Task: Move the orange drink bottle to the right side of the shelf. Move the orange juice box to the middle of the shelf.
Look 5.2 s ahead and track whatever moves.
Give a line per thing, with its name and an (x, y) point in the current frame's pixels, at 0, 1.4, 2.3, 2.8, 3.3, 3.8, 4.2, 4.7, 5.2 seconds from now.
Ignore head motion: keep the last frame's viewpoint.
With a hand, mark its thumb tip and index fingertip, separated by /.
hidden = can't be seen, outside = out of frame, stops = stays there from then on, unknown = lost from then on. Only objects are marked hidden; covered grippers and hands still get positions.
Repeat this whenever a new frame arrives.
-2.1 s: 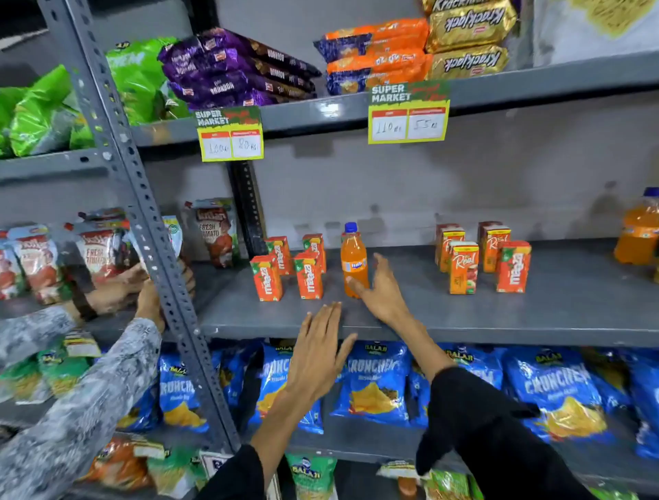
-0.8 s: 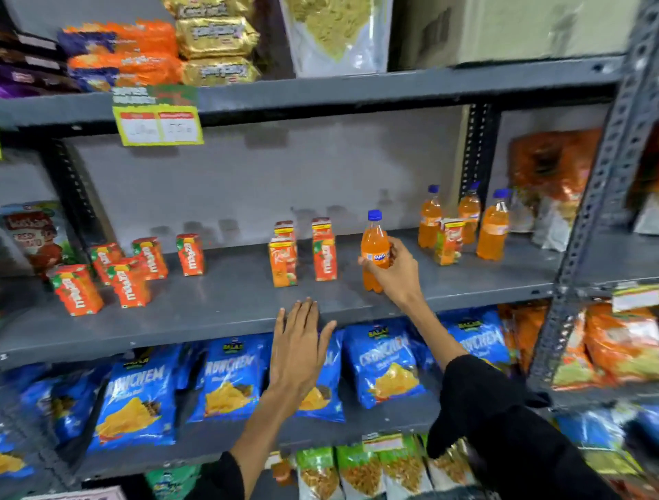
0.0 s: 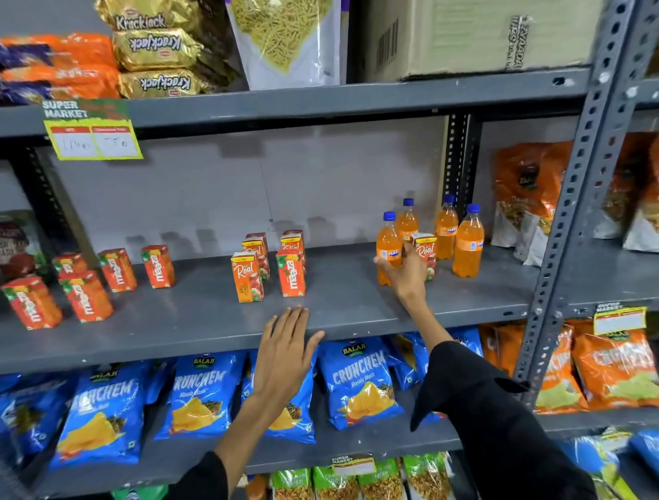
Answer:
red-orange Maaza juice box: (291, 273) (292, 274) (143, 293) stops
orange Real juice box: (424, 256) (424, 256) (424, 256) (424, 256) (424, 256) (424, 256) (422, 256) (421, 256) (395, 259)
left hand: (319, 333)/(302, 316) (225, 342)/(211, 320) (109, 361)/(104, 335) (110, 356)/(105, 339) (128, 357)/(118, 334) (278, 343)/(262, 322) (295, 329)/(283, 315) stops
right hand: (377, 258)/(391, 249) (289, 285)/(301, 271) (139, 305)/(153, 287) (135, 300)/(152, 283) (190, 309)/(194, 289) (362, 286)/(360, 281) (421, 268)/(431, 255) (419, 262)/(427, 249) (387, 273)/(400, 251)

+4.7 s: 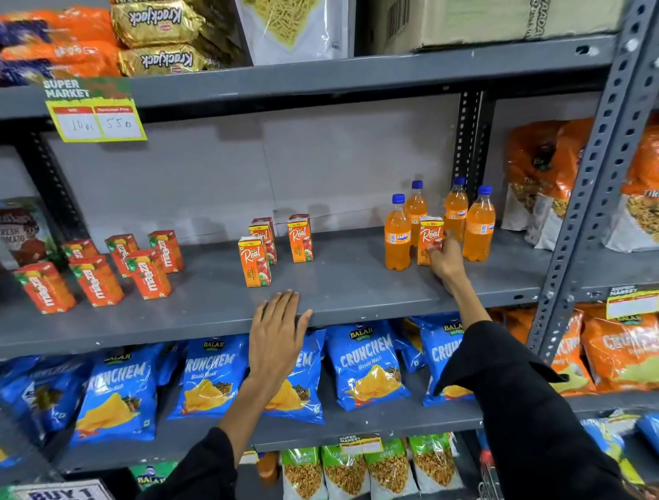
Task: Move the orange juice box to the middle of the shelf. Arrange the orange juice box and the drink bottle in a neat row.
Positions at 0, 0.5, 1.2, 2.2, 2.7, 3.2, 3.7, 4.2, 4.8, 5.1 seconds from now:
orange Real juice box: (430, 239) (404, 243) (301, 256) stops
left hand: (305, 312)/(292, 299) (306, 312)/(293, 300) (306, 311)/(293, 299) (107, 307)/(103, 295) (105, 297)/(73, 285) (99, 297)/(79, 292) (97, 300)/(55, 292) (240, 286)/(225, 279) (271, 278)/(240, 284) (265, 280)/(244, 286)
right hand: (428, 245)/(437, 232) (396, 256)/(409, 234) (303, 262)/(311, 247) (175, 282)/(181, 275) (129, 295)/(169, 279) (131, 294)/(160, 279) (126, 290)/(155, 278) (281, 275)/(299, 270) (286, 272)/(322, 266) (285, 274)/(316, 266)

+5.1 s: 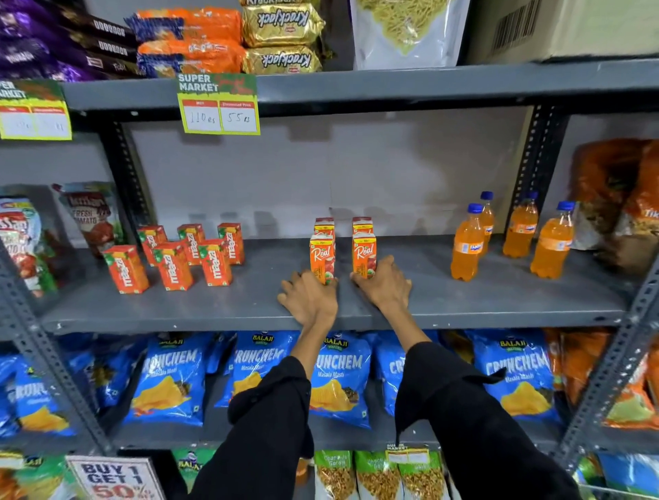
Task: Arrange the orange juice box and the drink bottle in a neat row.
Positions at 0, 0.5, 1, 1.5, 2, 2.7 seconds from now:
orange Fanta bottle with blue cap: (467, 244) (467, 244) (467, 244) (468, 244) (490, 244) (501, 243)
left hand: (333, 279)/(310, 283) (335, 278)/(312, 283) (385, 273)/(376, 268) (478, 273)/(432, 249) (502, 270)/(481, 255) (513, 269)/(490, 252)
right hand: (352, 275)/(381, 270) (354, 274)/(384, 268) (452, 249)/(458, 248) (529, 262)/(578, 250) (535, 263)/(559, 254) (537, 265)/(572, 254)

